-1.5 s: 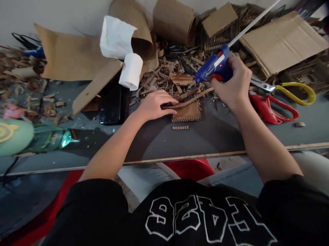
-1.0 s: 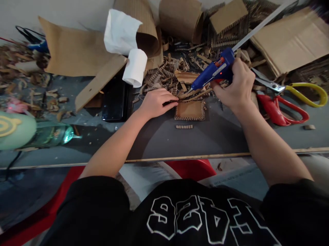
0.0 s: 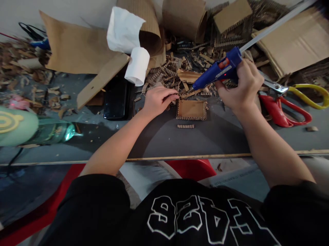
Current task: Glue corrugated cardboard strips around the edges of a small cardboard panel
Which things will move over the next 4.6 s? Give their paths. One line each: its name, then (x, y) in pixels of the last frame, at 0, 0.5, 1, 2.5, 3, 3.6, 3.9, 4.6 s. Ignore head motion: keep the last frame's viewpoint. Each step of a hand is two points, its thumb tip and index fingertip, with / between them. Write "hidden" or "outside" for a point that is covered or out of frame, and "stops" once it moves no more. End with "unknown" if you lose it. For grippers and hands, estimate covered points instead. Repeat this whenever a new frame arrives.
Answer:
blue hot glue gun: (221, 68) (220, 70) (220, 69) (219, 70) (221, 68) (221, 68) (221, 69) (228, 67)
corrugated cardboard strip: (191, 94) (192, 93) (192, 92) (192, 92) (192, 92) (192, 92) (193, 93) (196, 102)
left hand: (179, 97)/(178, 94) (180, 97)/(177, 93) (179, 96)/(177, 92) (178, 95)/(176, 90) (178, 95)/(175, 91) (178, 95)/(175, 91) (179, 95)/(175, 92) (179, 107)/(180, 104)
right hand: (217, 82)/(224, 65) (217, 81)/(223, 63) (221, 80)/(224, 61) (222, 77)/(223, 58) (224, 77)/(226, 56) (226, 77)/(227, 56) (223, 76)/(225, 58) (225, 80)/(242, 59)

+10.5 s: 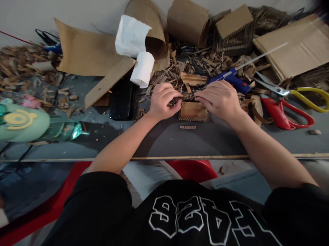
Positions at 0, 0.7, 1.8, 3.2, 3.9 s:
corrugated cardboard strip: (189, 97) (192, 93) (198, 85) (196, 97) (227, 61)
long thin cardboard strip: hidden hidden (196, 59) (252, 73) (217, 92)
left hand: (181, 100)/(181, 96) (182, 97)/(183, 90) (166, 82)/(166, 75) (176, 91)/(187, 88) (171, 81)/(173, 85)
right hand: (196, 98)/(193, 95) (204, 95)/(203, 93) (206, 90)/(201, 83) (187, 108)/(186, 99) (230, 64)/(230, 61)

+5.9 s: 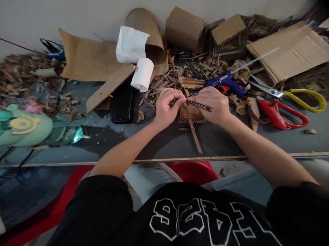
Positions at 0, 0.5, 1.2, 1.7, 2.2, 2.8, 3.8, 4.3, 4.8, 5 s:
corrugated cardboard strip: (198, 105) (201, 89) (191, 99) (190, 99) (190, 97) (189, 96) (170, 88) (161, 84) stops
long thin cardboard strip: (193, 128) (193, 128) (193, 128) (193, 128) (193, 128) (193, 128) (193, 128) (193, 128) (198, 110) (187, 96)
left hand: (187, 98)/(184, 102) (158, 78)/(161, 83) (186, 102)/(184, 97) (187, 105)/(184, 96) (185, 103)/(182, 94) (185, 100)/(182, 95) (169, 91)/(170, 86) (181, 98)/(177, 101) (183, 98)/(179, 98) (183, 97)/(182, 95)
right hand: (195, 102)/(185, 101) (199, 93)/(195, 89) (195, 102)/(188, 93) (193, 101)/(190, 95) (195, 98)/(194, 98) (195, 100)/(193, 99) (186, 114)/(192, 112) (185, 116)/(191, 116) (192, 105)/(193, 106) (198, 98)/(194, 98)

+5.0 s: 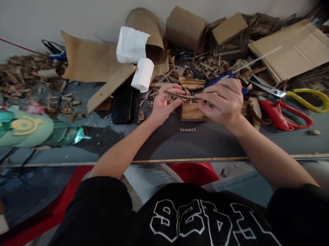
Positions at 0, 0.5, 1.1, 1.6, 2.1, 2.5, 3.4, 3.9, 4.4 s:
long thin cardboard strip: (188, 96) (201, 95) (172, 75) (178, 84) (176, 77) (175, 76) (177, 81) (176, 77) (174, 74)
left hand: (183, 98)/(183, 95) (190, 108)/(196, 120) (184, 97)/(183, 101) (193, 104)/(191, 102) (192, 104)/(190, 102) (192, 105)/(190, 103) (190, 103)/(188, 103) (192, 105)/(188, 105) (192, 106)/(190, 103)
right hand: (199, 99)/(194, 98) (200, 105)/(194, 102) (190, 114)/(188, 105) (190, 108)/(196, 108) (193, 106)/(191, 107) (193, 106)/(191, 107) (193, 106)/(190, 107) (194, 108)/(191, 108) (197, 109)/(193, 110)

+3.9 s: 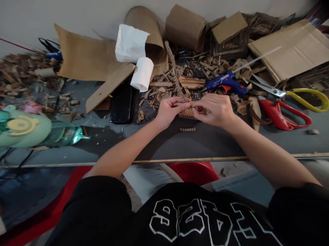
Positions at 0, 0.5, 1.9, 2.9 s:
right hand: (194, 107)/(191, 108) (197, 108)/(193, 109) (199, 101)/(198, 103) (196, 103)/(193, 103)

